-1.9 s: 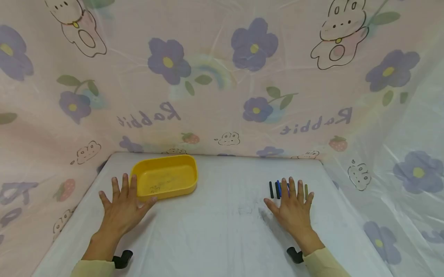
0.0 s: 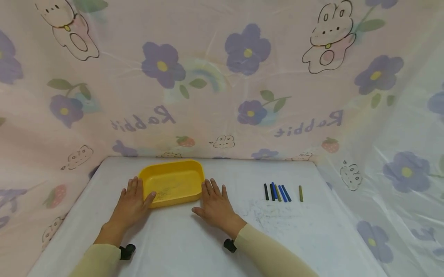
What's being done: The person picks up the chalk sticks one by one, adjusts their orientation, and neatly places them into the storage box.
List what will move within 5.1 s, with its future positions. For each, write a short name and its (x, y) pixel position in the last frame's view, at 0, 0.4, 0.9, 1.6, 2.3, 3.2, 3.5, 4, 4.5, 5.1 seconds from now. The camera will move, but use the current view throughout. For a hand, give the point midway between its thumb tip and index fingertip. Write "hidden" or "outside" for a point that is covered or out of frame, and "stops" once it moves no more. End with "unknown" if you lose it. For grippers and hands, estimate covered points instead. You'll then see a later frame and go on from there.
yellow plastic storage box: (171, 183) (200, 190) (216, 199) stops
black chalk stick: (266, 192) (266, 192) (266, 192) (266, 192) (266, 192) (266, 192) (266, 192) (266, 188) (263, 182) (260, 180)
left hand: (148, 187) (175, 193) (192, 201) (189, 200) unknown
right hand: (200, 197) (228, 208) (245, 221) (246, 218) (260, 203) (271, 191) (270, 191) (268, 191) (266, 185) (264, 183)

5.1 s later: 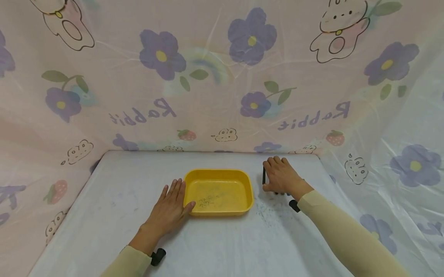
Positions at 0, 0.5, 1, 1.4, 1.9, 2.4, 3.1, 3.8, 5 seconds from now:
black chalk stick: (264, 175) (257, 170) (233, 173) (215, 185) (208, 195) stops
right hand: (267, 178) (260, 174) (238, 176) (219, 187) (210, 197) (209, 200) (210, 200) (210, 200) (247, 175)

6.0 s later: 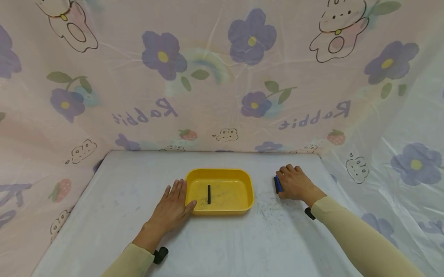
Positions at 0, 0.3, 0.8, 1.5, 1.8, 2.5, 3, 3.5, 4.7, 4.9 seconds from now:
dark green chalk stick: (276, 185) (276, 185) (276, 185) (276, 185) (275, 184) (268, 178) (259, 173) (247, 171) (219, 187) (217, 189)
right hand: (281, 185) (281, 186) (279, 186) (279, 187) (278, 186) (273, 179) (264, 176) (251, 175) (222, 189) (219, 192)

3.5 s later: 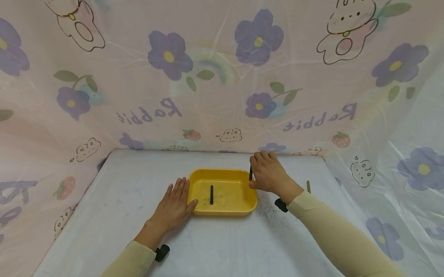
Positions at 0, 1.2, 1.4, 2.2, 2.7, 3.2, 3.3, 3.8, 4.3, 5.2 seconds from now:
dark green chalk stick: (251, 172) (222, 188) (221, 190) (217, 194) stops
right hand: (254, 176) (225, 190) (222, 193) (218, 198) (217, 198) (216, 198) (216, 198) (216, 198) (218, 189) (276, 178)

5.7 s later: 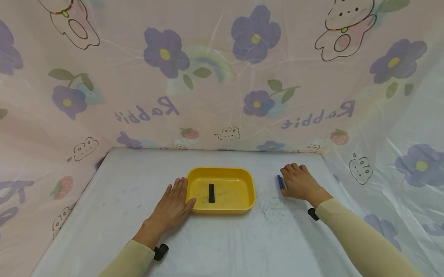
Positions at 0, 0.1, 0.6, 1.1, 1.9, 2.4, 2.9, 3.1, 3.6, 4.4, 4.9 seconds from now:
blue chalk stick: (280, 182) (280, 182) (280, 182) (280, 182) (280, 183) (277, 181) (274, 178) (272, 176) (263, 171) (236, 179) (229, 186)
right hand: (285, 183) (284, 183) (283, 183) (282, 183) (282, 184) (280, 181) (278, 180) (276, 178) (266, 173) (240, 182) (232, 188)

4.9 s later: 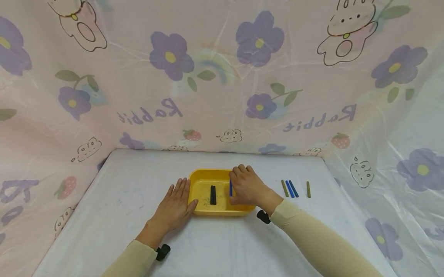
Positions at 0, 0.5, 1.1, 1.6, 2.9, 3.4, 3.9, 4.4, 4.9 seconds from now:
blue chalk stick: (231, 188) (226, 191) (221, 194) (219, 195) stops
right hand: (234, 189) (229, 193) (222, 196) (221, 198) (219, 199) (219, 199) (218, 198) (225, 190) (253, 179)

